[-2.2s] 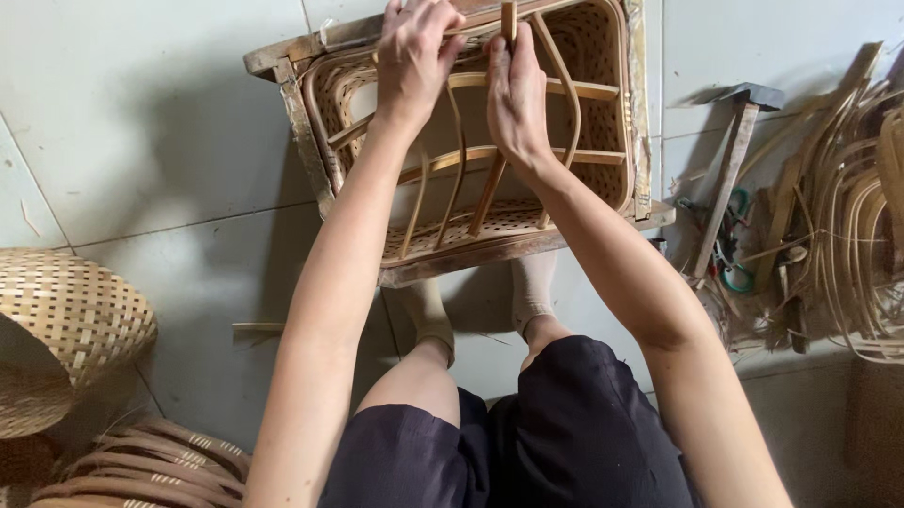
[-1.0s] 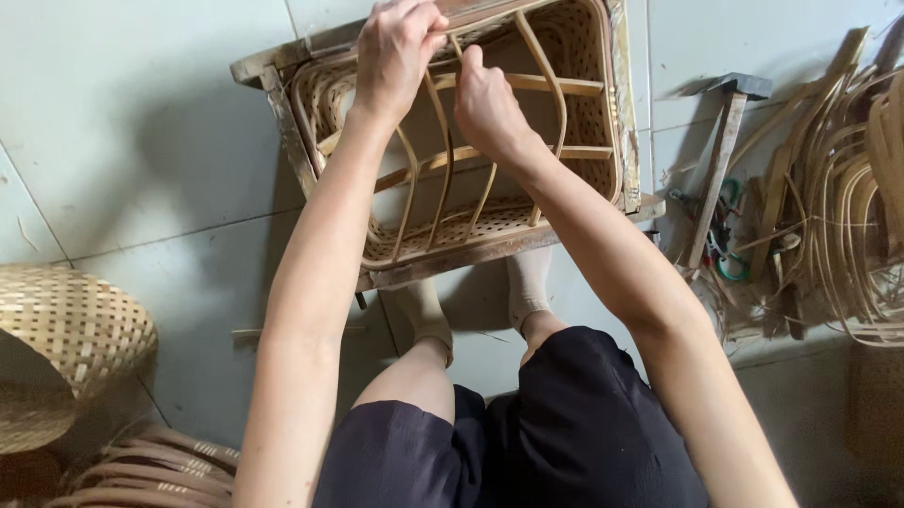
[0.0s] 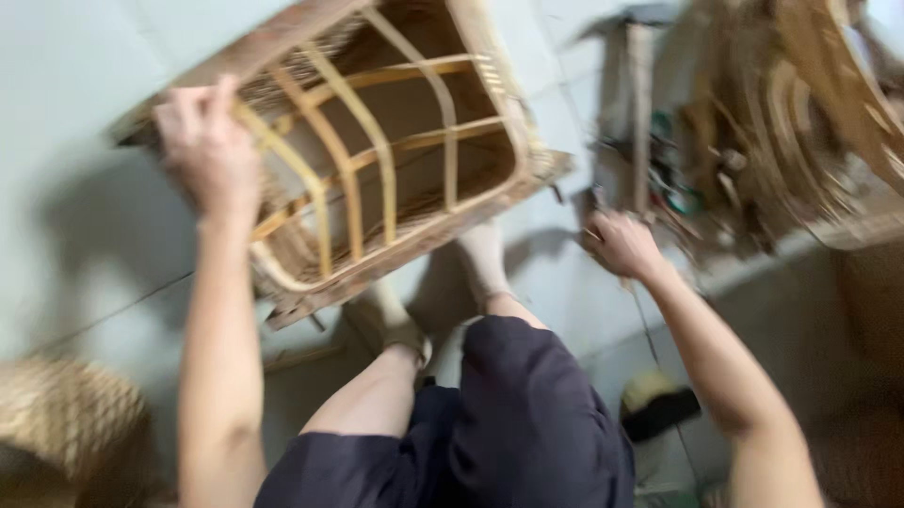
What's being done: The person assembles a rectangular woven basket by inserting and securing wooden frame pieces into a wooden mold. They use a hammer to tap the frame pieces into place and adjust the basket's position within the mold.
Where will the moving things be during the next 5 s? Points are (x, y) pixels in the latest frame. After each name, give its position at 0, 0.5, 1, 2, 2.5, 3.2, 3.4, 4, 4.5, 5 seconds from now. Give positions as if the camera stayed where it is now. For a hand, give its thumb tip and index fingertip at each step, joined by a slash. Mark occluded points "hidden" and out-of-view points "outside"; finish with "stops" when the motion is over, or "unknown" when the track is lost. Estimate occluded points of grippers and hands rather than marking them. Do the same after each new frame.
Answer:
worn wooden mold with woven basket: (360, 148) (344, 145) (319, 127) (331, 131) (331, 139) (368, 128) (361, 130) (359, 129) (358, 132) (348, 131)
hammer with wooden handle: (641, 96) (641, 96) (641, 96) (641, 96) (629, 102) (431, 265) (416, 271) (373, 279) (261, 96) (298, 60)
single bent bamboo strip: (445, 102) (445, 102) (433, 104) (419, 92) stops
left hand: (212, 115)/(228, 93) (257, 85)/(256, 69) (320, 12)/(306, 9) (314, 34)/(298, 11) (324, 280)/(254, 252) (330, 259)/(331, 225) (328, 266)/(321, 230) (309, 317)/(288, 279) (222, 130)/(214, 78) (249, 51)/(269, 59)
right hand: (585, 231)/(592, 213) (556, 135)/(549, 122) (349, 15)/(366, 18) (436, 14)/(419, 8) (623, 94)/(661, 62) (459, 266)/(426, 241) (439, 276)/(402, 252) (415, 270)/(362, 256) (315, 113)/(263, 71) (358, 94)/(312, 41)

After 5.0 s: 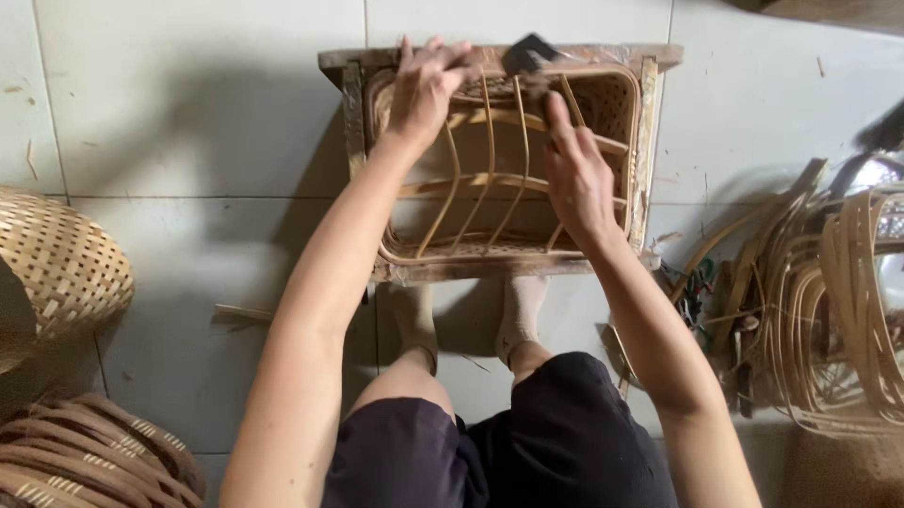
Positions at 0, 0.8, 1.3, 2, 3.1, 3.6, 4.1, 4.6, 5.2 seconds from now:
worn wooden mold with woven basket: (501, 164) (485, 164) (488, 159) (481, 131) (468, 8) outside outside hidden hidden
reddish wooden mold with woven basket: outside outside outside outside outside outside outside outside (813, 9)
hammer with wooden handle: (547, 104) (678, 165) (652, 287) (657, 257) (645, 218) (633, 319) (653, 324) stops
left hand: (465, 69)/(474, 81) (447, 69)/(458, 75) (477, 281)/(490, 254) (478, 255)/(499, 231) (502, 122)/(536, 102) outside (491, 143)/(501, 131) (503, 205)/(514, 195) (577, 180)/(615, 97)
right hand: (557, 146)/(562, 96) (668, 192)/(692, 156) (634, 311)/(655, 287) (642, 283)/(667, 253) (625, 235)/(653, 203) (617, 337)/(644, 318) (713, 254)/(722, 247) (863, 2)/outside (580, 127)/(582, 106)

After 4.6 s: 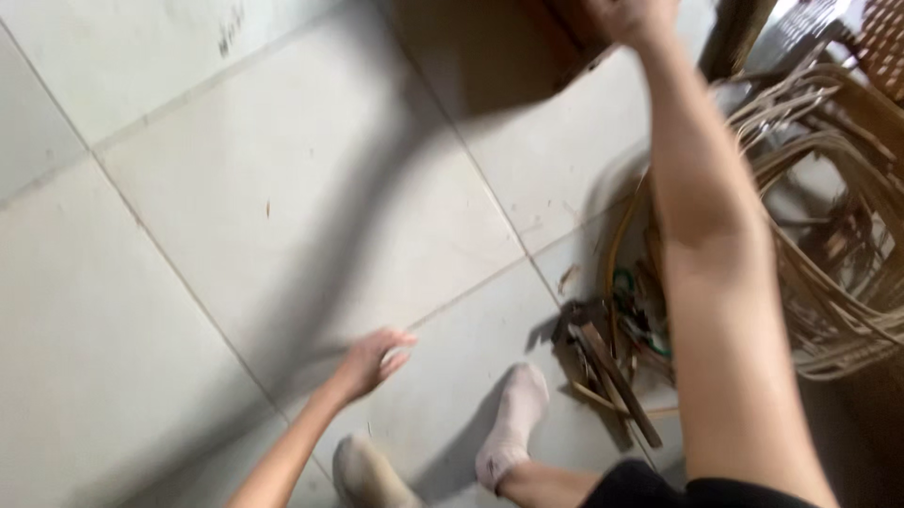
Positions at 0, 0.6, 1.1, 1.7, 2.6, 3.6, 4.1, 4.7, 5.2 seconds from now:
reddish wooden mold with woven basket: (572, 31) (458, 186) (401, 261) (327, 380) (414, 485) (395, 497) (393, 503) (393, 424) (380, 419)
bundle of bamboo brace strips: hidden (439, 205) (439, 205) (439, 205) (439, 205) (462, 361) (445, 337) (430, 291) (383, 209)
left hand: (407, 363)/(414, 348) (438, 330)/(402, 273) (346, 340)/(343, 303) (384, 400)/(365, 375) (379, 448)/(317, 415) (409, 485)/(341, 459) (412, 486)/(345, 463) (336, 376)/(279, 356) (330, 378)/(280, 361)
right hand: (598, 21)/(617, 6) (413, 285)/(408, 260) (572, 244)/(573, 246) (470, 389)/(448, 361) (496, 467)/(499, 452) (378, 402)/(362, 399) (365, 421)/(384, 396) (323, 367)/(347, 350) (308, 305)/(309, 285)

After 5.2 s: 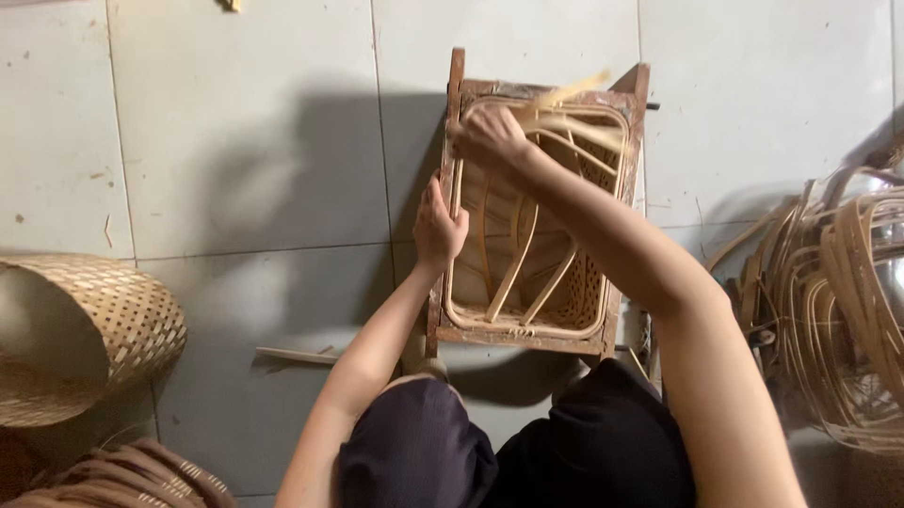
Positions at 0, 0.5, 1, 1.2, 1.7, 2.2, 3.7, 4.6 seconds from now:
reddish wooden mold with woven basket: (534, 220) (539, 235) (537, 229) (539, 222) (536, 233) (536, 236) (550, 222) (552, 243)
bundle of bamboo brace strips: (554, 120) (570, 166) (619, 205) (618, 219) (585, 206) (574, 199) (543, 183) (569, 214)
left hand: (457, 216)/(433, 181) (461, 220)/(439, 182) (463, 217)/(438, 181) (463, 217)/(436, 182) (462, 219)/(434, 185) (463, 221)/(437, 187) (474, 208)/(448, 175) (586, 239)/(573, 225)
right hand: (469, 155)/(478, 141) (477, 165)/(479, 159) (574, 132)/(583, 148) (572, 135)/(578, 143) (560, 133)/(560, 133) (537, 148)/(546, 145) (516, 129)/(513, 105) (509, 141)/(514, 131)

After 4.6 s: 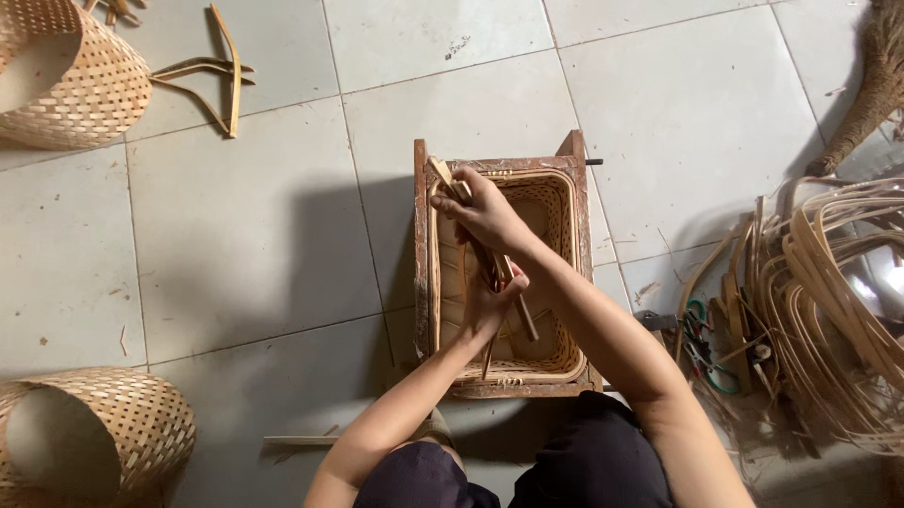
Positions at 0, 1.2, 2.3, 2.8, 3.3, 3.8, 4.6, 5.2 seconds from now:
reddish wooden mold with woven basket: (506, 277) (506, 277) (506, 277) (491, 292) (495, 294) (494, 282) (498, 291) (503, 299)
bundle of bamboo brace strips: (487, 254) (375, 245) (292, 284) (296, 276) (197, 68) stops
left hand: (527, 275)/(518, 264) (407, 231)/(406, 224) (330, 284)/(331, 279) (318, 269)/(315, 270) (408, 239)/(385, 204) (434, 264)/(415, 225) (435, 272)/(416, 234) (436, 276)/(417, 236)
right hand: (436, 201)/(444, 192) (446, 287)/(430, 237) (526, 300)/(518, 262) (541, 320)/(535, 297) (529, 312)/(521, 292) (476, 234)/(485, 219) (450, 252)/(462, 222) (459, 256)/(462, 238)

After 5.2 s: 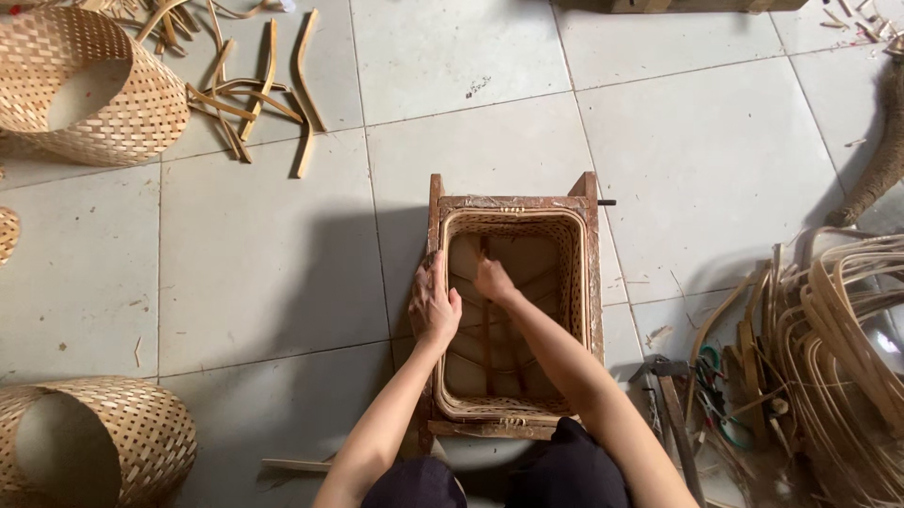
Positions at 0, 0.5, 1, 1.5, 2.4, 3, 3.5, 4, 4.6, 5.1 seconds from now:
reddish wooden mold with woven basket: (514, 316) (514, 313) (515, 308) (513, 309) (512, 300) (507, 286) (508, 287) (506, 286) (511, 294) (513, 301)
pair of long bamboo strips: (494, 313) (500, 312) (502, 309) (500, 308) (481, 303) (630, 239) (707, 269) (685, 285) (683, 317) (683, 317)
left hand: (450, 291)/(434, 251) (450, 290)/(432, 250) (450, 287)/(433, 246) (450, 286)/(433, 246) (438, 266)/(422, 243) (443, 261)/(432, 239) (445, 264)/(431, 241) (447, 265)/(431, 241) stops
right hand: (473, 277)/(477, 261) (482, 279)/(489, 248) (485, 276)/(490, 246) (477, 266)/(486, 240) (465, 271)/(475, 245) (643, 199)/(631, 193) (701, 241)/(685, 232) (668, 266)/(662, 260) (484, 364)/(487, 362) (482, 359)/(483, 353)

